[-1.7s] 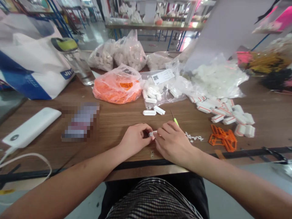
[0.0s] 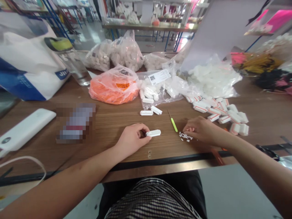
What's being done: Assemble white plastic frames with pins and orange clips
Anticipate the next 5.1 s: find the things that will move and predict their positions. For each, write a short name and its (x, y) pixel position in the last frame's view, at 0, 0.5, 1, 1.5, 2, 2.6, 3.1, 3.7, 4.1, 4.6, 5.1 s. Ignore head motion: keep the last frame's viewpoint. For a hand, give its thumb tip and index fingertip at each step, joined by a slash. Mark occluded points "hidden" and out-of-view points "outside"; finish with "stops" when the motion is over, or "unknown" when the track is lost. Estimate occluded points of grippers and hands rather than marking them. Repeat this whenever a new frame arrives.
right hand: (185, 131)/(186, 135) (154, 130)/(154, 133) (153, 131)/(154, 135) (157, 135)/(153, 134) (182, 130)/(183, 135) (184, 130)/(183, 134) (178, 129)/(179, 133) (156, 131)/(155, 134) (155, 131)/(155, 135) (157, 132)/(153, 134) (163, 132)/(160, 134)

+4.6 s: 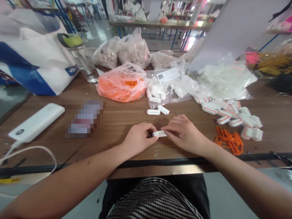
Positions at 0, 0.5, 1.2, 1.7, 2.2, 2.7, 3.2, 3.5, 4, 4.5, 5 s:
right hand: (165, 131)/(160, 133) (171, 132)/(167, 134) (205, 136)/(204, 139) (202, 135)/(204, 139) (163, 131)/(164, 135) (163, 135)/(164, 138) (209, 133)/(207, 137) (205, 136)/(207, 140) (207, 134)/(206, 138) (199, 130)/(200, 135) (164, 129)/(165, 133)

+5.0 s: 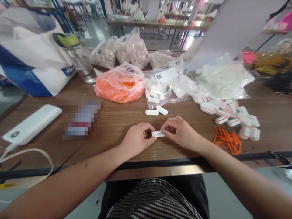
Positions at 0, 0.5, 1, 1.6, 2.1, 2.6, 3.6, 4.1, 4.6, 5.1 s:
right hand: (163, 130)/(164, 134) (163, 130)/(163, 134) (163, 134)/(164, 138) (202, 134)/(201, 136) (204, 136)/(205, 140) (189, 133)/(192, 138) (162, 132)/(163, 136) (169, 130)/(166, 134) (203, 139)/(203, 142) (205, 135)/(204, 139)

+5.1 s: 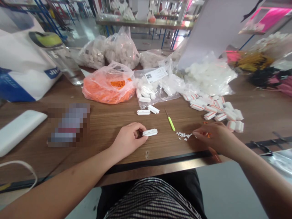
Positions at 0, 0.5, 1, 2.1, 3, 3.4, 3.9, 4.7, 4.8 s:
right hand: (195, 132)/(194, 136) (187, 129)/(189, 132) (155, 130)/(155, 133) (198, 134)/(197, 137) (200, 134)/(197, 137) (199, 133)/(199, 138) (169, 129)/(172, 133) (155, 129)/(156, 132) (155, 129)/(157, 132)

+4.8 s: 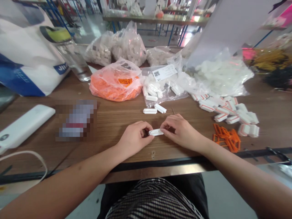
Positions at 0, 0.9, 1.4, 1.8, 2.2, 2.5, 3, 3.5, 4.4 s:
left hand: (152, 136)/(152, 134) (152, 136)/(152, 134) (154, 141)/(154, 130) (156, 143)/(155, 130) (153, 141)/(153, 130) (156, 142)/(156, 130) (157, 142)/(157, 133) (157, 138)/(157, 134) (155, 136)/(157, 134)
right hand: (162, 129)/(164, 132) (175, 127)/(168, 128) (201, 138)/(197, 139) (203, 135)/(197, 137) (204, 135)/(201, 136) (203, 136)/(202, 139) (173, 132)/(174, 137) (161, 133)/(161, 137) (168, 133)/(163, 135)

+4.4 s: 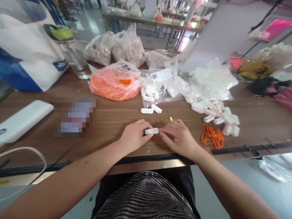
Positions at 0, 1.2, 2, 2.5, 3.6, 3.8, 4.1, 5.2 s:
right hand: (163, 131)/(159, 133) (192, 132)/(190, 135) (190, 133)/(187, 135) (189, 133)/(189, 136) (159, 131)/(156, 134) (156, 133)/(156, 136) (180, 128)/(177, 131) (190, 137)/(188, 138)

